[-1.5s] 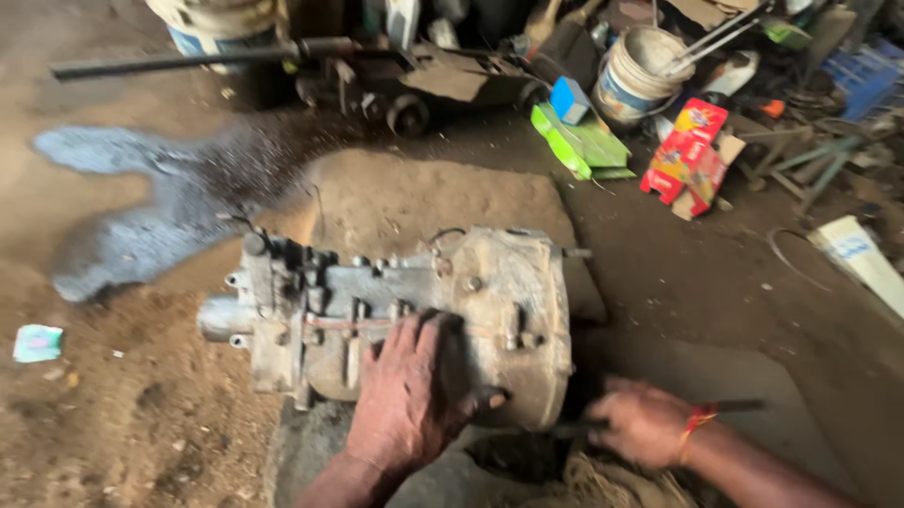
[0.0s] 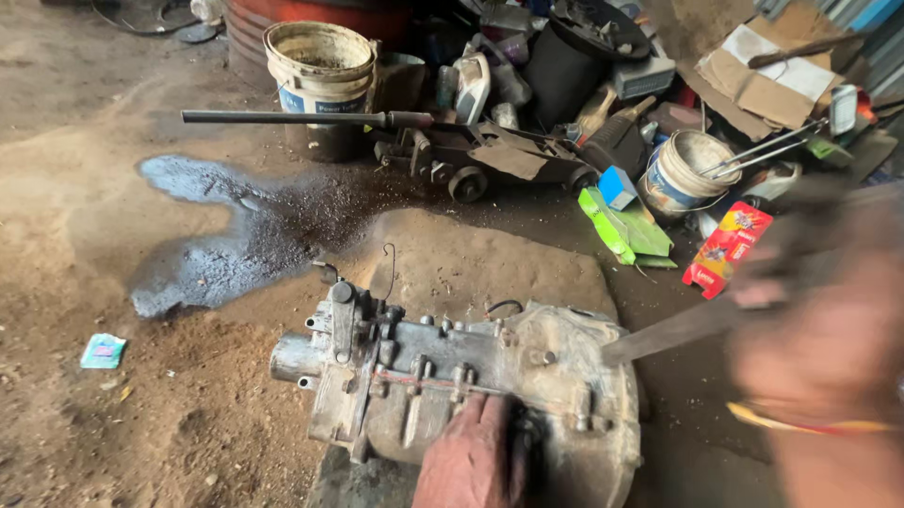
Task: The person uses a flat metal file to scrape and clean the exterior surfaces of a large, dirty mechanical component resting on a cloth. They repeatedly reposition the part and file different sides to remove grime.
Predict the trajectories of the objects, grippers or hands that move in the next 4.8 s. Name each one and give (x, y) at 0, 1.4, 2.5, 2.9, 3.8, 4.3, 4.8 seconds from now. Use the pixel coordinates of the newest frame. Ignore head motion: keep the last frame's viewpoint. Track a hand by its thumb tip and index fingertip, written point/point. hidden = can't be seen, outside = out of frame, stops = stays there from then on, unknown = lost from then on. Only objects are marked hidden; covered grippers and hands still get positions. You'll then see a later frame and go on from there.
long flat metal file: (756, 303) (714, 342) (731, 360) (735, 344) (717, 330) (709, 291) (697, 223)
dark greasy rag: (524, 440) (523, 444) (371, 378) (374, 388) (394, 419) stops
left hand: (525, 433)/(511, 395) (526, 453)/(508, 410) (353, 300)/(333, 294) (366, 308)/(331, 291) (499, 422)/(495, 395) (501, 429)/(495, 396) (499, 432)/(493, 398)
right hand: (754, 244)/(712, 243) (571, 335)/(577, 332) (579, 344)/(586, 328) (575, 331)/(579, 322) (573, 343)/(570, 334) (574, 331)/(573, 325) (568, 319)/(567, 316)

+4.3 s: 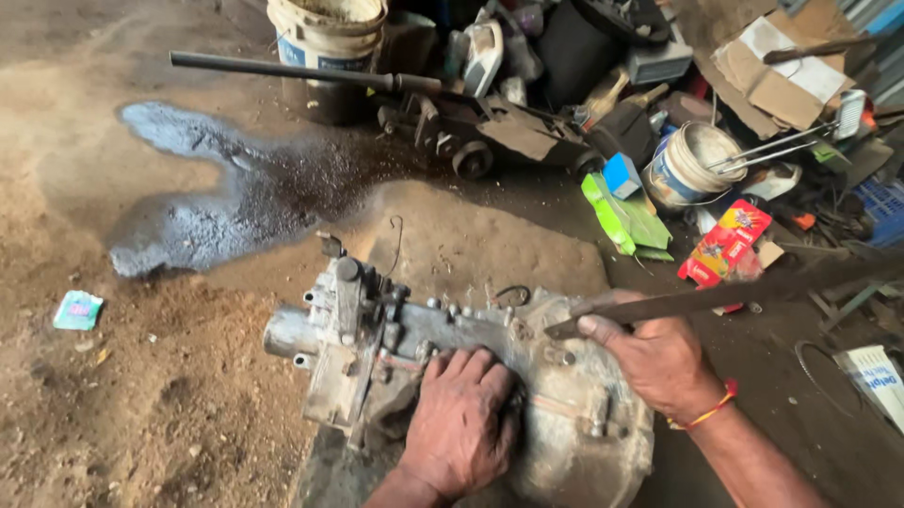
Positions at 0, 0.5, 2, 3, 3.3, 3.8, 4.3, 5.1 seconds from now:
long flat metal file: (734, 296) (727, 225) (751, 317) (724, 265) (735, 288) (722, 273) (748, 316) (743, 316)
right hand: (590, 327)/(588, 321) (584, 315)/(581, 311) (588, 330)/(587, 319) (574, 298)/(586, 315) (570, 303)/(581, 310) (570, 312)/(601, 348) (580, 313)/(585, 310) (574, 322)/(571, 318)

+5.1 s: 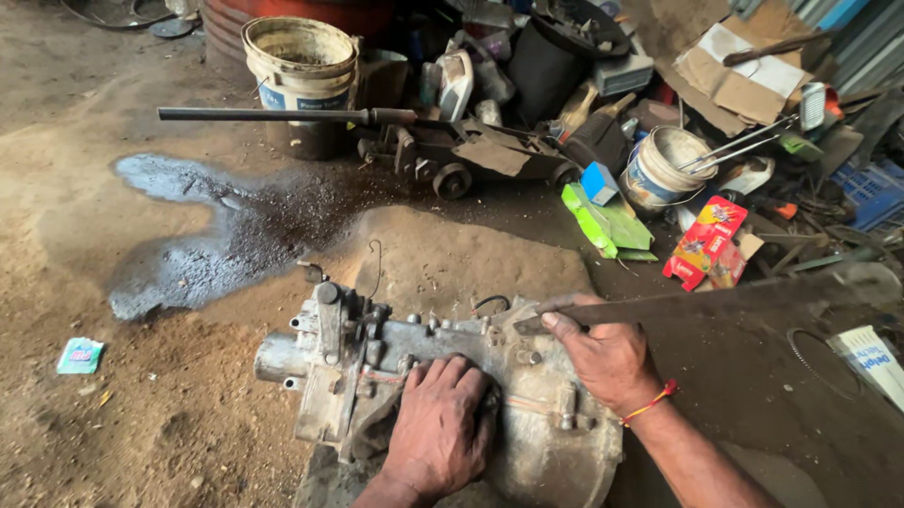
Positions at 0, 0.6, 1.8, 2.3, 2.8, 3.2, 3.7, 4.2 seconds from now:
long flat metal file: (706, 302) (711, 295) (598, 209) (633, 189) (609, 228) (644, 233) (688, 240) (676, 277)

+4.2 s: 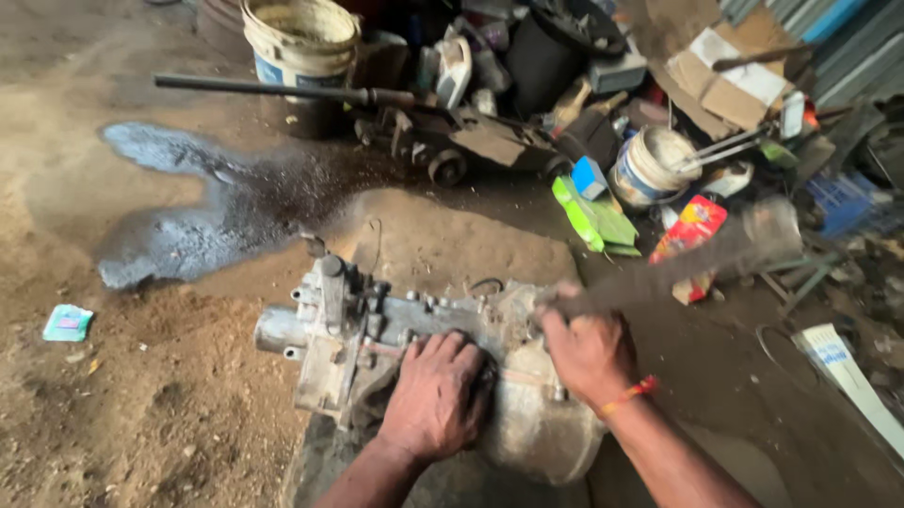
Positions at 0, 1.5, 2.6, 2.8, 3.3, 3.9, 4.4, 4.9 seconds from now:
long flat metal file: (671, 271) (729, 349) (715, 415) (635, 421) (620, 449) (656, 430) (657, 430) (571, 461)
right hand: (552, 309)/(551, 312) (568, 332)/(562, 326) (557, 346)/(558, 343) (558, 350)/(554, 344) (557, 370)/(564, 377) (552, 370)/(550, 365) (565, 391)/(562, 370) (554, 427)/(533, 395)

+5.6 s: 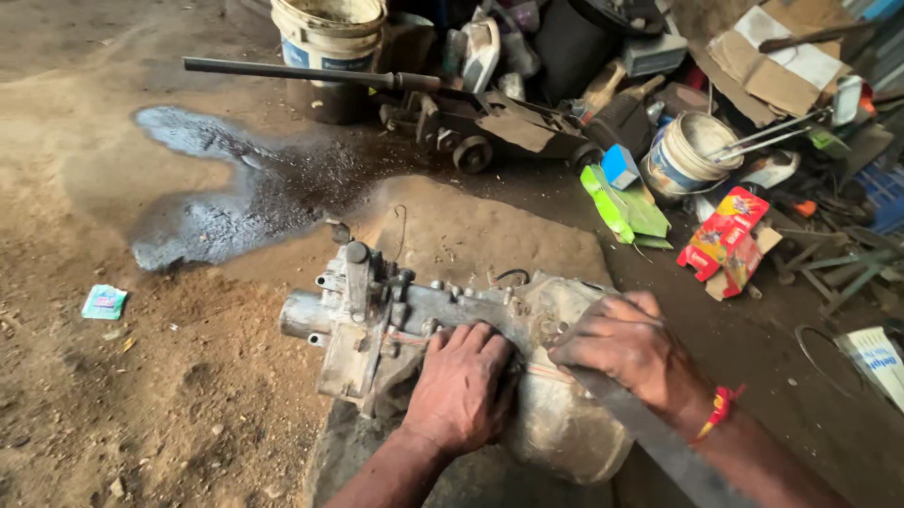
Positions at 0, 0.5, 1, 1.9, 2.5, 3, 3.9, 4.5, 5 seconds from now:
dirty metal gearbox housing: (460, 357) (458, 356) (459, 355) (474, 351) (468, 347) (480, 343) (479, 351) (483, 342) (465, 342)
long flat metal file: (657, 440) (709, 416) (727, 386) (745, 391) (684, 393) (692, 388) (678, 404) hidden hidden
dark greasy rag: (403, 384) (400, 383) (515, 375) (529, 330) (529, 328) (455, 375) (490, 353) (472, 353) (463, 358)
left hand: (512, 387)/(502, 358) (507, 382)/(499, 353) (520, 372)/(513, 341) (538, 337)/(542, 303) (539, 334)/(544, 307) (483, 335)/(488, 320) (469, 355)/(499, 315) (452, 366)/(483, 304) (435, 360)/(472, 306)
right hand: (578, 375)/(560, 357) (599, 367)/(592, 352) (612, 307)/(620, 297) (611, 307)/(617, 305) (603, 307)/(611, 305) (606, 303)/(614, 305) (608, 310)/(618, 304) (505, 433)/(502, 413) (542, 390)/(540, 379)

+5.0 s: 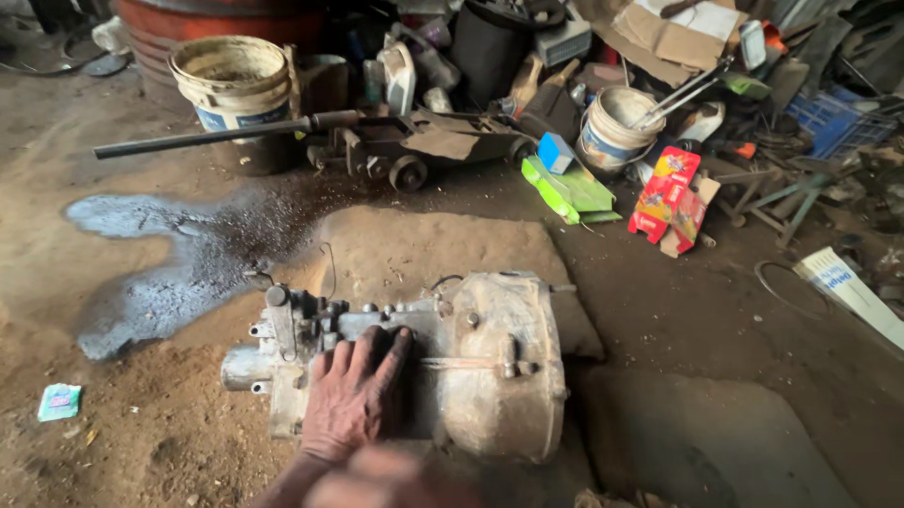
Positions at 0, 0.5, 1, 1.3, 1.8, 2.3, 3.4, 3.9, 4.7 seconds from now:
long flat metal file: hidden (591, 246) (608, 204) (608, 202) (616, 218) (640, 205) (537, 173) (500, 179) (526, 169)
left hand: (377, 389)/(400, 327) (392, 389)/(394, 325) (398, 389)/(395, 324) stops
right hand: (470, 397)/(466, 387) (557, 307)/(562, 298) (524, 279)/(537, 269) (529, 282)/(545, 272) (538, 282)/(555, 267) (553, 271)/(572, 266) (503, 273)/(504, 254) (487, 266)/(486, 254) (495, 264)/(491, 253)

